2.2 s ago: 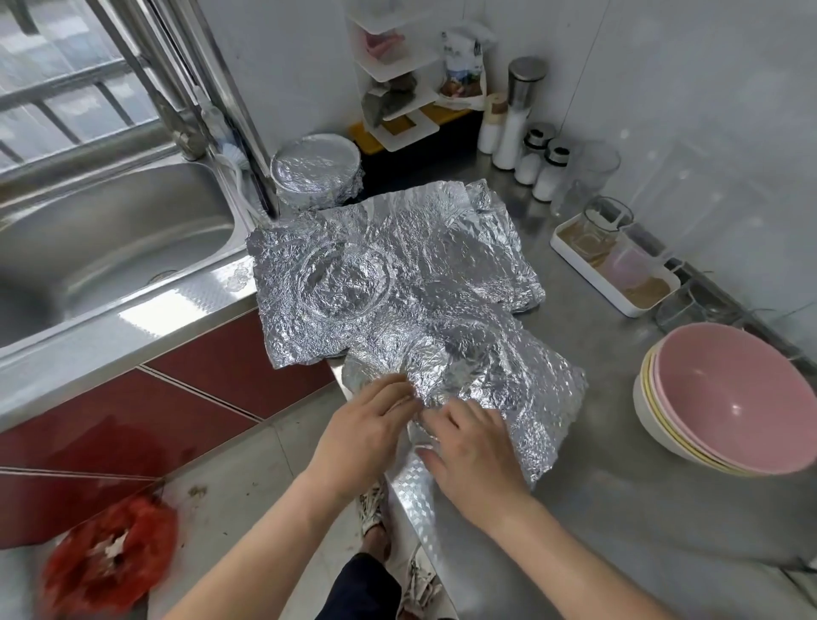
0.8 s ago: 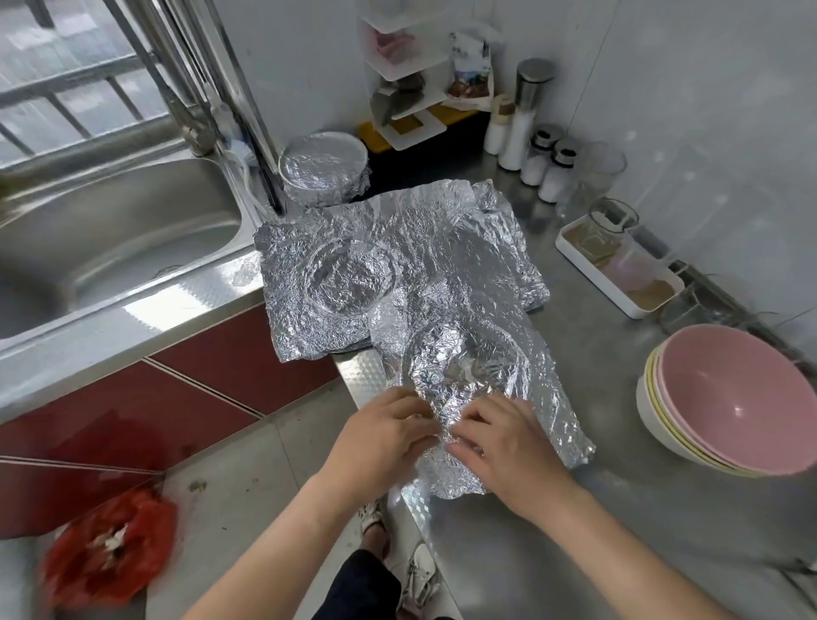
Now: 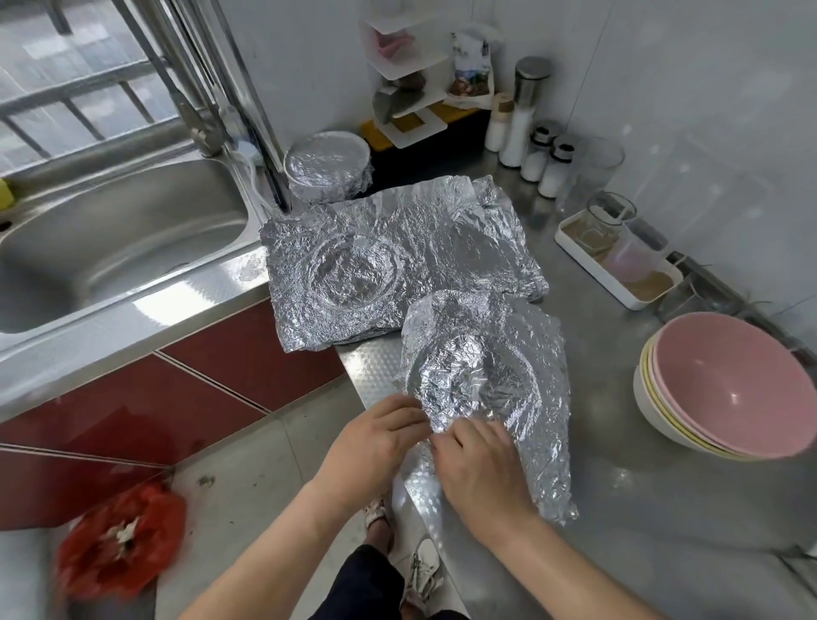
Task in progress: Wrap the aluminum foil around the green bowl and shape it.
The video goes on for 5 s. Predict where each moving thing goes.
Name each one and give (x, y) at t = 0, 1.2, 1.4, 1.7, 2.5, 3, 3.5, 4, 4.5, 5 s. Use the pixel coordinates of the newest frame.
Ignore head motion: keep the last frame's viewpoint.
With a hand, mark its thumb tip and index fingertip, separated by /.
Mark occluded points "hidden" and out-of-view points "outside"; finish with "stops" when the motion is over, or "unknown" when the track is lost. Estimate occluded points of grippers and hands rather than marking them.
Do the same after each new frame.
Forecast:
foil-covered bowl: (481, 381) (483, 375) (485, 380) (484, 380) (478, 397) (488, 391) (494, 399) (499, 399) (487, 400) (487, 399)
left hand: (418, 435)/(430, 430) (414, 443)/(437, 424) (459, 448)/(459, 450) (446, 471)/(455, 459) (451, 483)/(453, 470) (429, 468)/(450, 467) (440, 464)/(462, 463) (431, 467)/(455, 468) (439, 482)/(462, 467) (433, 487)/(450, 466)
right hand: (440, 452)/(440, 456) (458, 443)/(453, 434) (464, 454)/(464, 448) (466, 472)/(468, 461) (457, 479)/(460, 468) (463, 475)/(466, 470) (471, 480)/(474, 466) (489, 471)/(482, 473) (481, 465)/(470, 443) (482, 473)/(482, 471)

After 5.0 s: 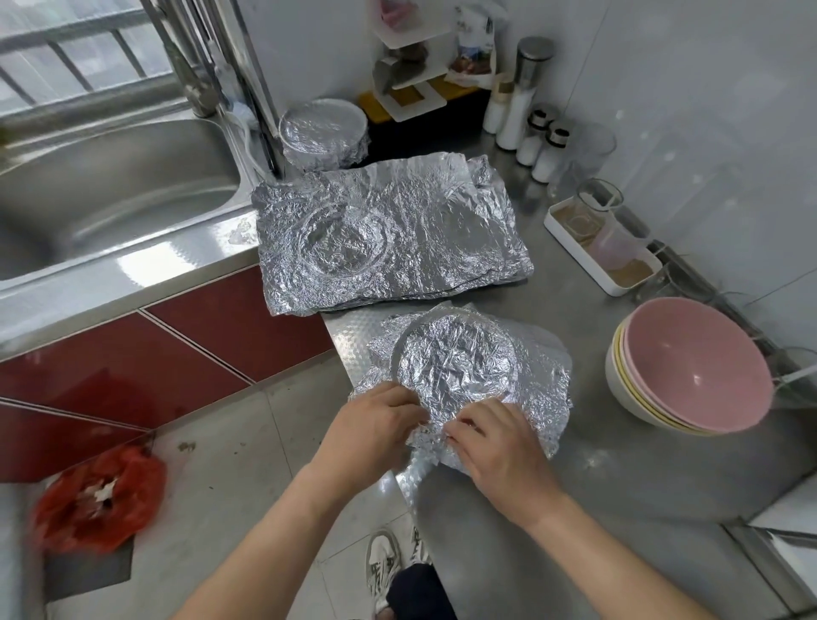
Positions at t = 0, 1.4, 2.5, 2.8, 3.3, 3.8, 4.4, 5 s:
left hand: (408, 446)/(425, 427) (439, 420)/(438, 404) (422, 419)/(426, 416) (423, 430)/(430, 428) (406, 424)/(421, 422) (438, 440)/(437, 431) (413, 426)/(435, 415) (424, 429)/(434, 427)
right hand: (455, 435)/(455, 433) (461, 417)/(457, 403) (432, 429)/(433, 425) (454, 444)/(458, 441) (463, 439)/(448, 442) (470, 445)/(470, 444) (451, 436)/(450, 439) (466, 441)/(468, 445)

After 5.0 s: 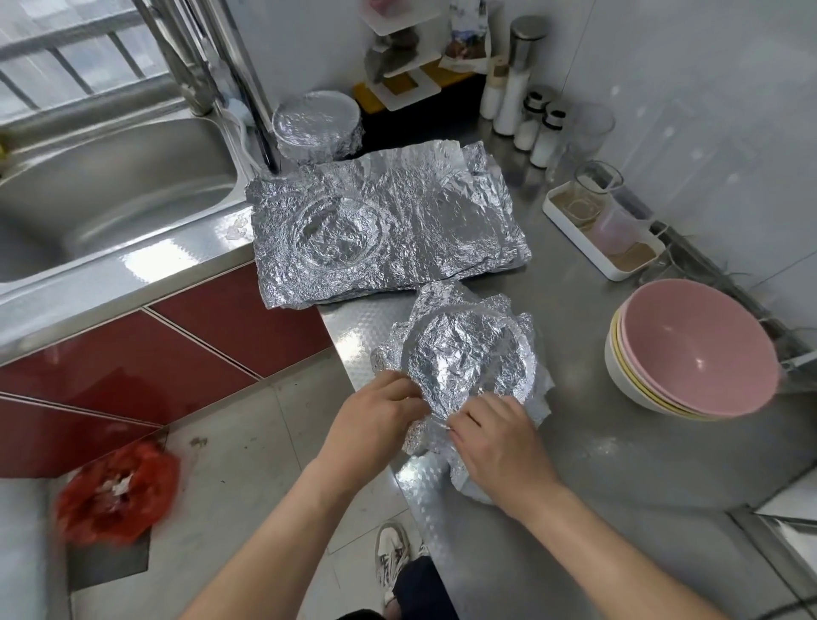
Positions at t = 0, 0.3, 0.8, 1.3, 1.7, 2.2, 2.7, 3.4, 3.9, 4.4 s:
foil-covered bowl: (467, 362) (466, 360) (464, 364) (464, 354) (459, 357) (460, 358) (461, 359) (448, 367) (457, 370) (450, 369)
left hand: (417, 418)/(426, 416) (403, 423)/(428, 406) (417, 407)/(423, 404) (436, 413)/(440, 413) (400, 411)/(417, 399) (421, 428)/(430, 425) (392, 405)/(411, 400) (453, 418)/(448, 406) (445, 438)/(445, 434) (514, 422)/(505, 429)
right hand: (460, 429)/(461, 433) (455, 426)/(453, 431) (463, 428)/(469, 424) (454, 418)/(456, 422) (448, 418)/(447, 407) (463, 428)/(464, 429) (420, 430)/(425, 405) (480, 381)/(476, 333) (526, 408)/(528, 382) (543, 389)/(527, 346)

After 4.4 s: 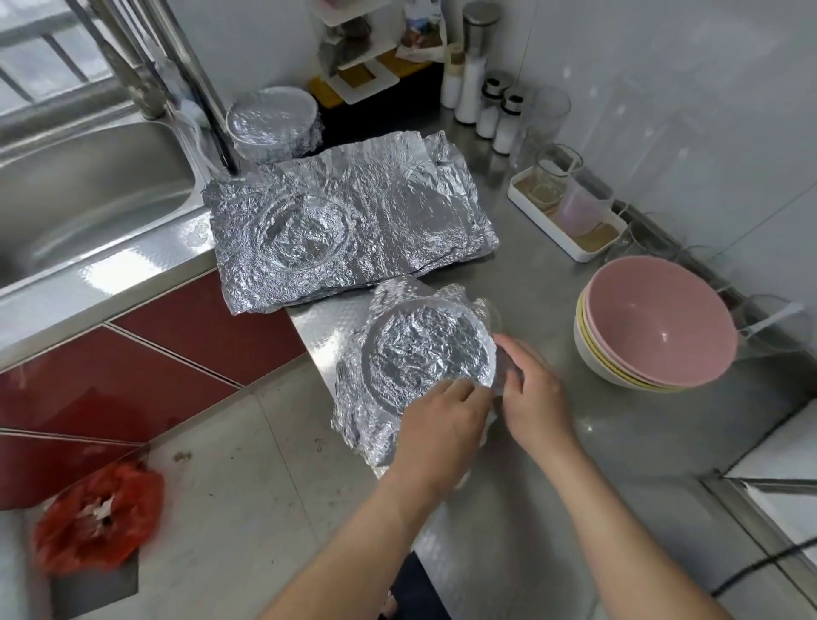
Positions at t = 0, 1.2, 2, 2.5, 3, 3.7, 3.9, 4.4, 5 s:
foil-covered bowl: (421, 362) (422, 393) (416, 394) (422, 380) (416, 359) (404, 371) (404, 379) (384, 383) (385, 387)
left hand: (486, 410)/(479, 417) (429, 311)/(433, 302) (441, 319)/(448, 309) (428, 313)/(432, 278) (356, 333)/(357, 322) (359, 305)/(363, 308) (365, 315)/(368, 316) (380, 312)/(383, 300) (386, 308)/(389, 299)
right hand: (515, 374)/(497, 333) (469, 324)/(471, 318) (462, 325)/(458, 323) (480, 337)/(474, 333) (478, 331)/(479, 324) (442, 303)/(439, 297) (449, 315)/(443, 313) (426, 320)/(438, 298) (410, 322)/(431, 303)

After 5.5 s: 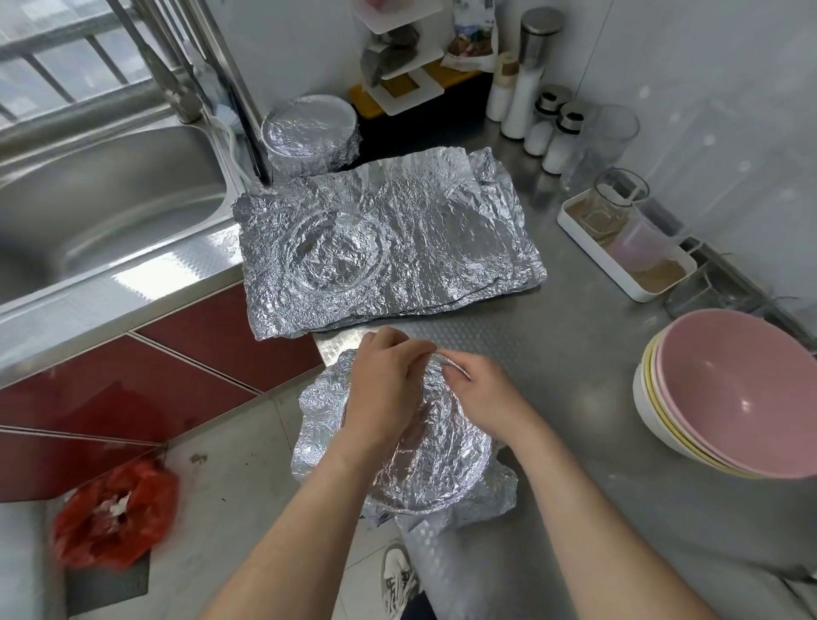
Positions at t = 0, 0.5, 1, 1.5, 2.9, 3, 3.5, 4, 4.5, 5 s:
foil-covered bowl: (417, 440) (416, 438) (422, 435) (427, 437) (429, 452) (431, 450) (426, 444) (425, 448) (430, 448) (439, 456)
left hand: (426, 351)/(429, 342) (375, 386)/(376, 360) (383, 365)/(389, 348) (392, 363)/(399, 347) (407, 364)/(401, 341) (396, 369)/(395, 355) (414, 364)/(418, 352) (397, 362)/(403, 350) (414, 363)/(409, 341) (419, 371)/(423, 366)
right hand: (444, 361)/(433, 342) (468, 377)/(463, 359) (470, 362)/(478, 345) (454, 356)/(469, 336) (443, 361)/(446, 339) (440, 359)/(444, 340) (447, 367)/(443, 385) (413, 371)/(421, 337) (439, 377)/(443, 372) (436, 366)/(433, 368)

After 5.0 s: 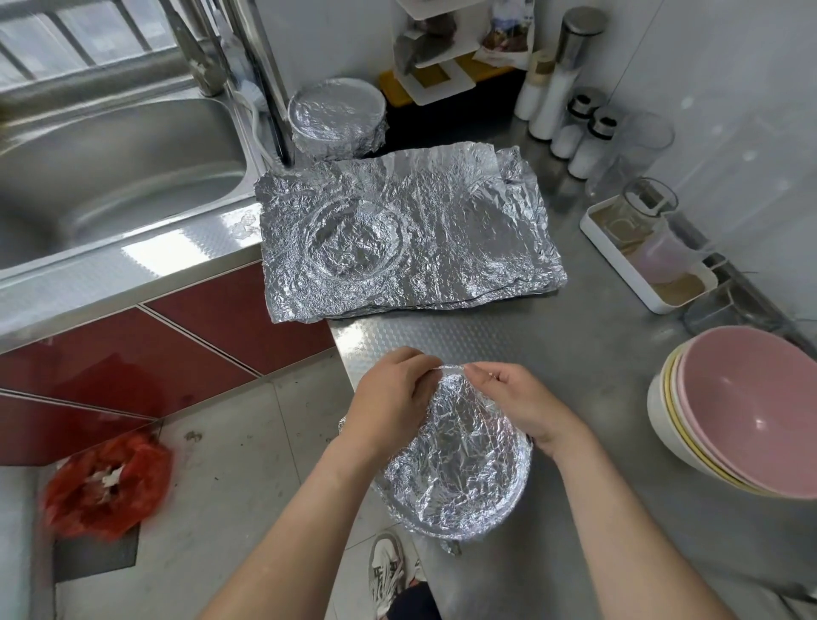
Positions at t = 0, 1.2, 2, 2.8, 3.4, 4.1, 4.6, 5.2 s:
foil-covered bowl: (453, 453) (456, 439) (463, 440) (466, 445) (462, 451) (467, 435) (470, 430) (475, 431)
left hand: (438, 366)/(441, 361) (407, 385)/(417, 345) (418, 388)/(411, 354) (413, 383)/(426, 353) (394, 403)/(398, 374) (406, 399)/(395, 371) (396, 386)/(393, 364) (400, 407)/(398, 394)
right hand: (458, 363)/(450, 364) (508, 384)/(513, 358) (491, 359)/(494, 338) (451, 345)/(448, 347) (474, 366)/(465, 360) (477, 343)/(467, 334) (502, 355)/(489, 339) (525, 354)/(525, 376)

